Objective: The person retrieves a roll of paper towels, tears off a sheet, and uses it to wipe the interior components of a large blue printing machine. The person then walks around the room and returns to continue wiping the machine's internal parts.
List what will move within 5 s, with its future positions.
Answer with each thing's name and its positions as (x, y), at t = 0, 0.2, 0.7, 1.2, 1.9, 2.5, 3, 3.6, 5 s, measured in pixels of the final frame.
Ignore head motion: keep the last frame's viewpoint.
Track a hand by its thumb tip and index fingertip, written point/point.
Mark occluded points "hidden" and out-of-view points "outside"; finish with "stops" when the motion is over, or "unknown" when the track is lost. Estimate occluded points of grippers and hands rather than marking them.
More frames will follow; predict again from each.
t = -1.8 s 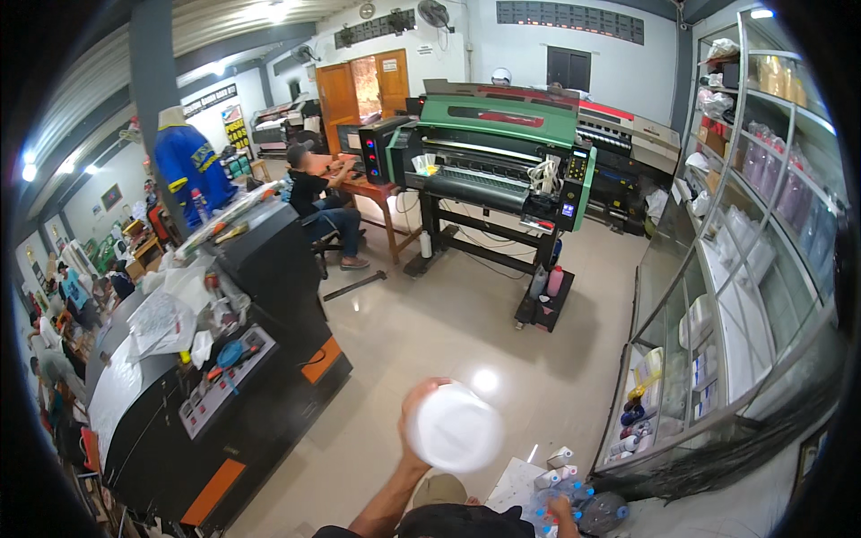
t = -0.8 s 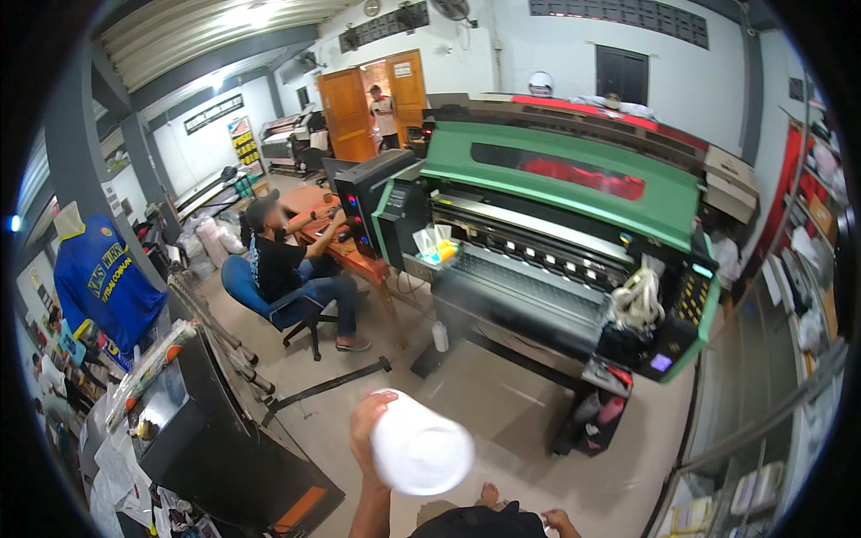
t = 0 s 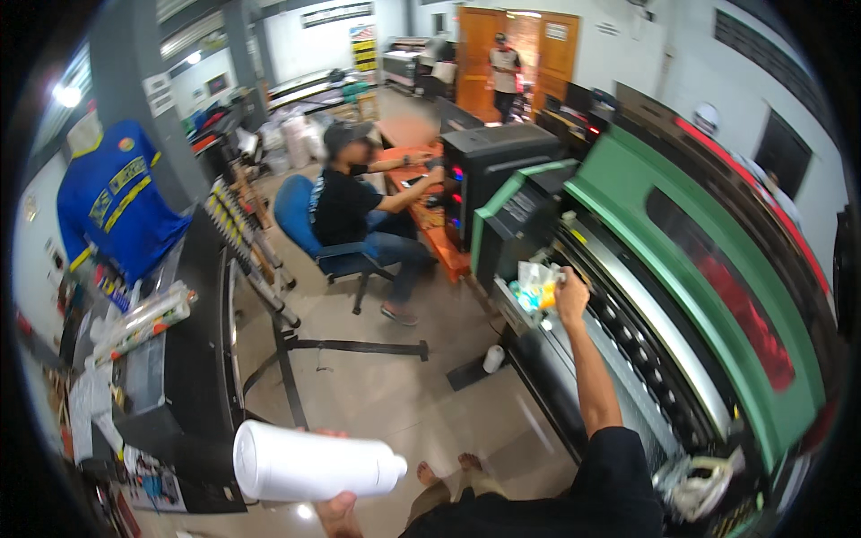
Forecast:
white plastic bottle: (316, 464) (334, 488) outside hidden hidden hidden hidden hidden (65, 420)
left hand: (346, 494)/(299, 426) (358, 513)/(317, 462) outside unknown
right hand: (558, 283)/(559, 274) (558, 253)/(560, 246) outside/(408, 533) outside unknown

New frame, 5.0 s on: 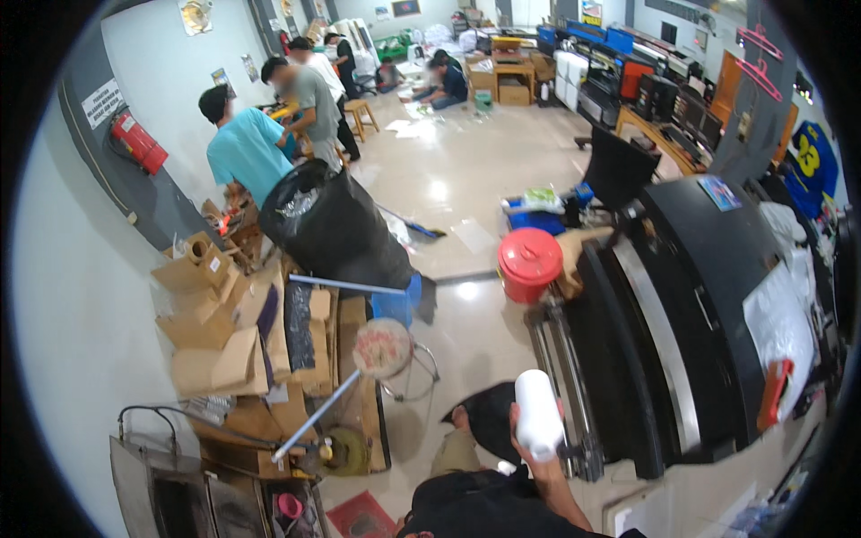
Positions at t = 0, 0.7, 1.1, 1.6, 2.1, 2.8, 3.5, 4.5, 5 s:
white plastic bottle: (538, 413) (497, 197) (497, 144) (479, 115) (503, 83) (539, 74) (572, 70) (567, 55) (570, 64)
white paper towel sheet: hidden (403, 286) hidden hidden hidden (480, 114) (515, 109) (518, 97) (522, 104)
left hand: (416, 510)/(420, 510) (403, 276)/(405, 280) (412, 249)/(414, 255) (412, 173)/(414, 177) (440, 140)/(441, 142) (484, 106)/(482, 111) (514, 108)/(517, 109) (518, 97)/(518, 100) (524, 103)/(524, 105)
right hand: (564, 411)/(524, 405) (512, 190)/(486, 193) (509, 143)/(486, 137) (488, 108)/(477, 115) (510, 81)/(500, 83) (546, 74)/(540, 74) (579, 72)/(570, 69) (574, 56)/(567, 55) (577, 63)/(571, 64)

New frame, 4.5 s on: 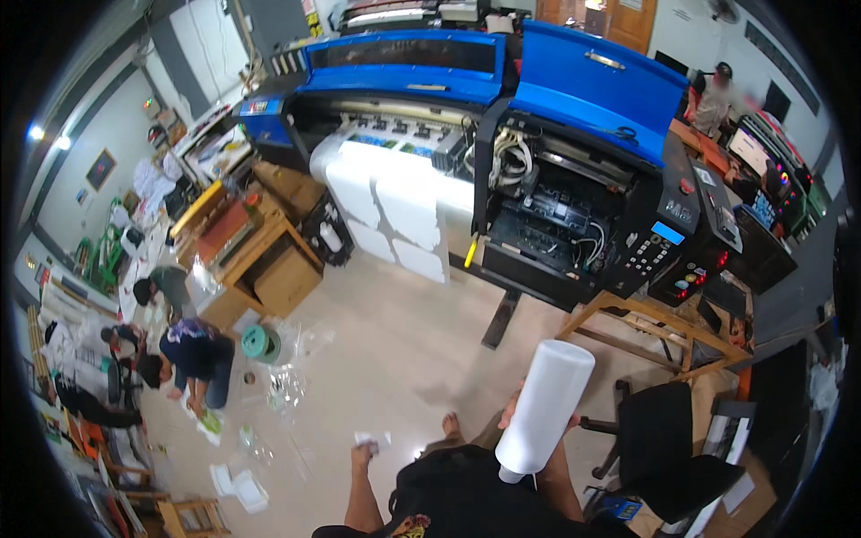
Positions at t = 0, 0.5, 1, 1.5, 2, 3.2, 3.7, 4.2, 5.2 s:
white plastic bottle: (543, 408) (529, 379) (532, 378) (540, 381) (621, 388) (607, 382) (649, 406) (671, 385) (553, 357)
white paper towel sheet: (370, 441) (392, 445) (372, 442) (376, 445) (383, 426) (418, 263) (437, 277) (674, 454) (436, 456)
left hand: (375, 446)/(379, 448) (392, 438)/(395, 437) (377, 440)/(377, 439) (377, 432)/(382, 437) (385, 426)/(387, 421) (416, 291)/(414, 277) unknown
right hand: (581, 401)/(523, 382) (572, 380)/(519, 362) (572, 358)/(524, 342) (572, 385)/(535, 359) (645, 401)/(624, 358) (596, 409)/(609, 363) (650, 406)/(651, 391) (695, 376)/(669, 367) (575, 336)/(539, 339)

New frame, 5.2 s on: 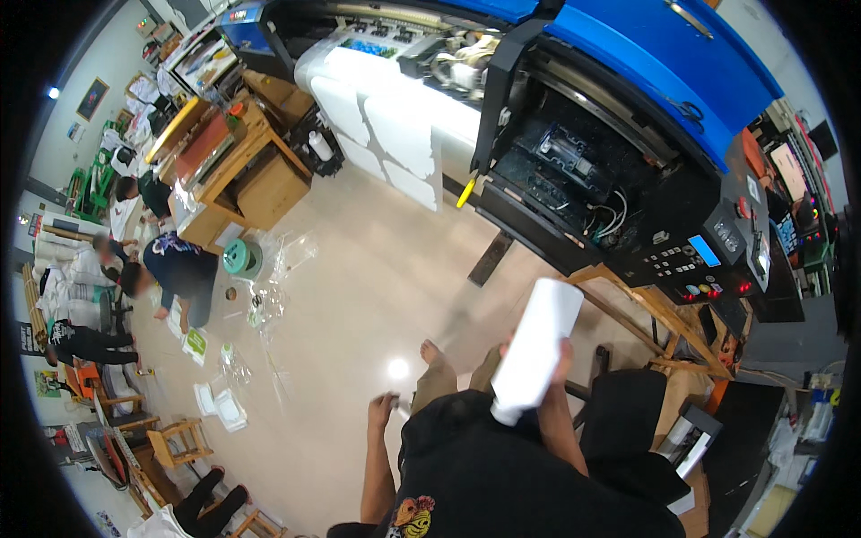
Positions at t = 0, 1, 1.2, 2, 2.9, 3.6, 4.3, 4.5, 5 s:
white plastic bottle: (535, 350) (490, 277) (491, 258) (494, 256) (494, 256) hidden hidden hidden hidden
white paper towel sheet: (400, 408) (453, 405) (482, 468) (457, 382) (507, 275) (516, 232) (516, 229) (517, 221) (558, 213)
left hand: (392, 395)/(399, 398) (462, 399)/(461, 401) (488, 461)/(489, 464) (449, 388)/(450, 385) (500, 287)/(503, 278) (505, 246)/(514, 238) (516, 218)/(516, 218) (507, 214)/(506, 213) (539, 135)/(551, 130)
right hand: (566, 335)/(525, 323) (491, 291)/(491, 267) (499, 268)/(505, 249) (467, 303)/(465, 306) (533, 260)/(534, 256) (530, 225)/(530, 223) (523, 224)/(524, 220) (516, 222)/(523, 221) (559, 214)/(561, 208)

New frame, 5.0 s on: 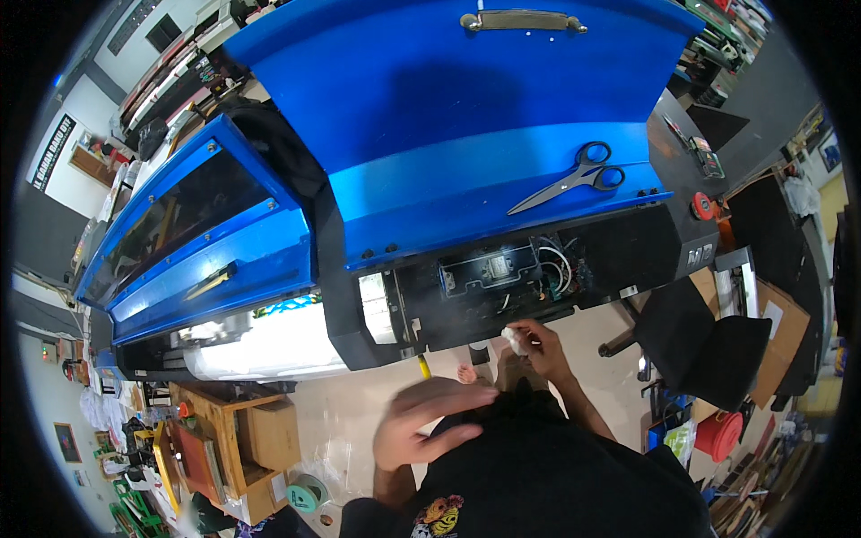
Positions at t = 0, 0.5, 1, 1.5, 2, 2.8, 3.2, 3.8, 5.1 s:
white paper towel sheet: (515, 339) (513, 282) (440, 273) (441, 293) (477, 276) (446, 286) (439, 276) (494, 263) (444, 283)
left hand: (476, 427)/(476, 390) (392, 331)/(381, 270) (378, 333)/(388, 271) (378, 333)/(388, 272) (376, 331)/(383, 273) (369, 333)/(383, 275) (367, 334)/(382, 276) (364, 340)/(373, 280) (355, 346)/(373, 283)
right hand: (517, 341)/(513, 330) (509, 285)/(511, 271) (445, 276)/(443, 271) (445, 291)/(445, 290) (483, 278)/(480, 267) (448, 286)/(444, 280) (446, 289)/(441, 283) (491, 260)/(495, 253) (447, 284)/(445, 274)

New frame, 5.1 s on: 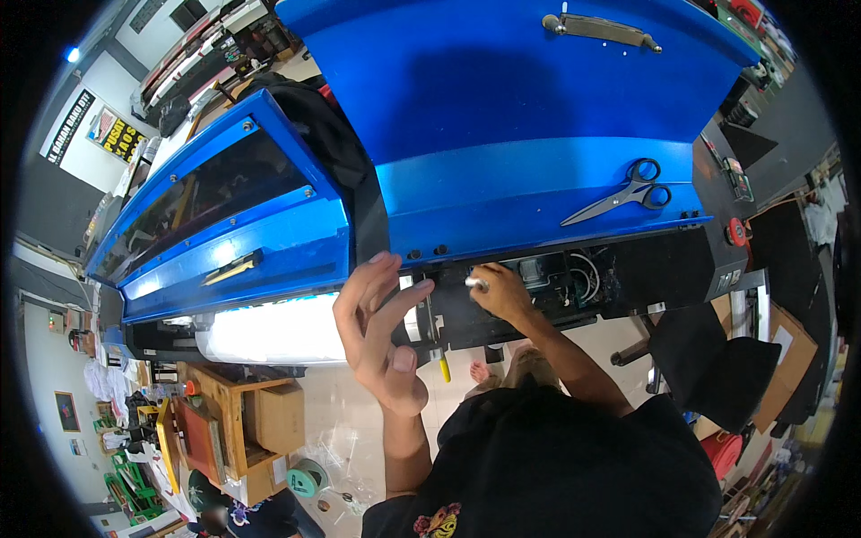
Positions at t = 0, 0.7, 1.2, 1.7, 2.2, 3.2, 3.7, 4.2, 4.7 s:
white paper towel sheet: (474, 282) (544, 275) (467, 271) (475, 275) (509, 266) hidden hidden (535, 281) (565, 332)
left hand: (404, 356)/(419, 286) (401, 358)/(419, 289) (398, 355)/(416, 284) (394, 353)/(414, 284) (390, 356)/(410, 288) (393, 355)/(409, 289) (375, 355)/(400, 289) (536, 354)/(537, 337) (537, 334)/(537, 325)
right hand: (477, 284)/(474, 274) (546, 277)/(543, 267) (468, 273)/(470, 266) (471, 284)/(472, 275) (518, 261)/(514, 255) (468, 249)/(475, 230) (496, 254)/(491, 253) (546, 292)/(546, 283) (574, 337)/(579, 329)

